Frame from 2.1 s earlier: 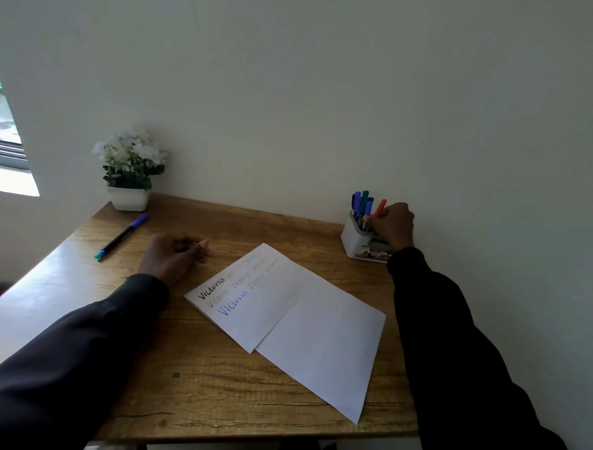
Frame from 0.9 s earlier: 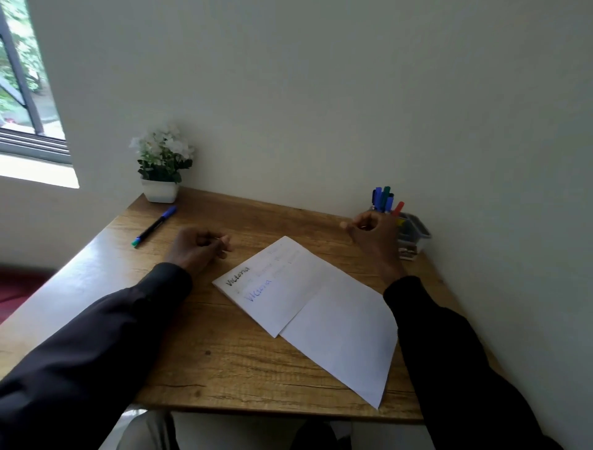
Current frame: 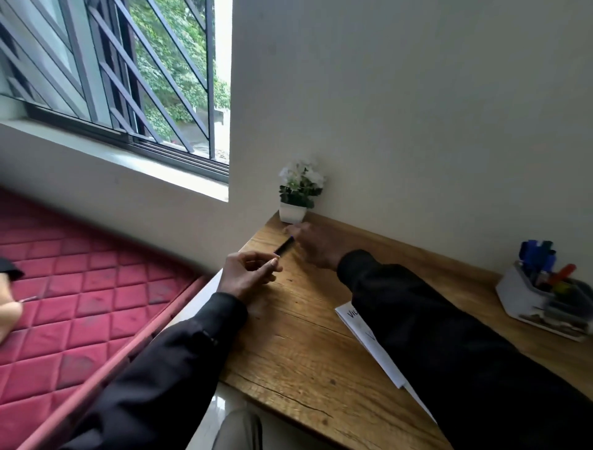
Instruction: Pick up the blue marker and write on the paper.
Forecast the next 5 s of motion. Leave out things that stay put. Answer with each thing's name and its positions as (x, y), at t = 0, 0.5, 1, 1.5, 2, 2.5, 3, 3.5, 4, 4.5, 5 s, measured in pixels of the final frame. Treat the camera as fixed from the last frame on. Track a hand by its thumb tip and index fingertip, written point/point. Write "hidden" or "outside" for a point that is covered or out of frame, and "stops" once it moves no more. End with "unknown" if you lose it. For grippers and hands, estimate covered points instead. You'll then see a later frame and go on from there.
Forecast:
blue marker with black barrel: (286, 244) (327, 250) (415, 265) (523, 276) (440, 350) (434, 344) (430, 346) (436, 346) (435, 345) (437, 344) (444, 344)
blue marker cap: (318, 244) (343, 255) (372, 269) (306, 239) (364, 289) (365, 300) stops
left hand: (278, 262)/(277, 261) (287, 263)/(286, 262) (370, 279)/(376, 265) (315, 244)/(317, 251) (367, 289)/(367, 293) (363, 297)/(367, 293) stops
right hand: (302, 243)/(288, 234) (332, 259)/(324, 250) (387, 265)/(389, 269) (512, 264)/(491, 262) (404, 340)/(398, 339) (395, 340)/(396, 346) (392, 342)/(394, 348) (397, 341)/(401, 349) (397, 337)/(400, 345) (399, 335)/(403, 345) (403, 337)/(409, 347)

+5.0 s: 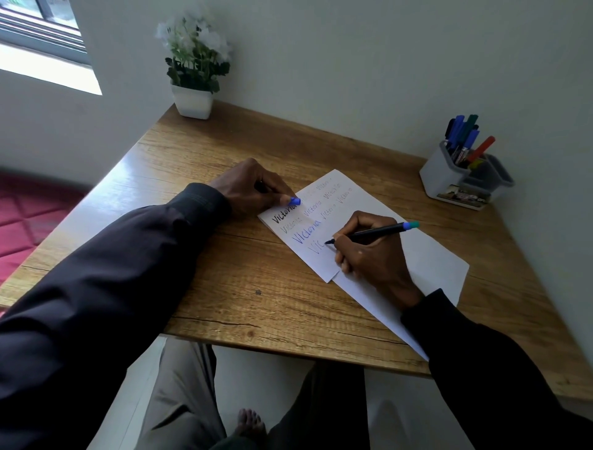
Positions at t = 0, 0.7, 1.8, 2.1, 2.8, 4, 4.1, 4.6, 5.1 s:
blue marker with black barrel: (372, 233) (371, 232) (374, 226) (378, 227) (380, 224) (409, 213) (405, 211) (384, 206) (378, 206)
blue marker cap: (294, 201) (294, 201) (294, 201) (294, 201) (294, 201) (294, 190) (294, 185) (309, 187) (328, 196)
left hand: (289, 198)/(296, 193) (288, 198)/(296, 193) (289, 198)/(296, 194) (289, 199)/(296, 194) (290, 198)/(296, 193) (292, 188)/(295, 185) (290, 187)/(295, 181) (306, 197)/(314, 183) (325, 201)/(335, 189)
right hand: (333, 233)/(339, 241) (335, 231)/(339, 240) (339, 226)/(342, 231) (341, 228)/(345, 233) (344, 220)/(346, 227) (378, 199)/(373, 199) (387, 196)/(367, 197) (374, 196)/(358, 193) (366, 198)/(359, 199)

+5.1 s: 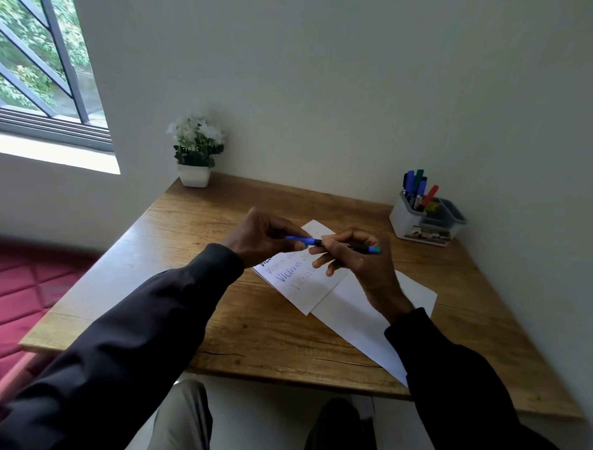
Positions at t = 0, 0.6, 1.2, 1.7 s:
blue marker with black barrel: (340, 245) (329, 220) (432, 192) (429, 194)
blue marker cap: (300, 240) (305, 215) (450, 174) (439, 182)
left hand: (298, 244)/(305, 235) (308, 222)/(315, 212) (290, 205)/(291, 204) (287, 212)/(290, 211)
right hand: (328, 239)/(323, 240) (351, 218)/(346, 220) (426, 197)/(429, 195) (417, 200)/(425, 203)

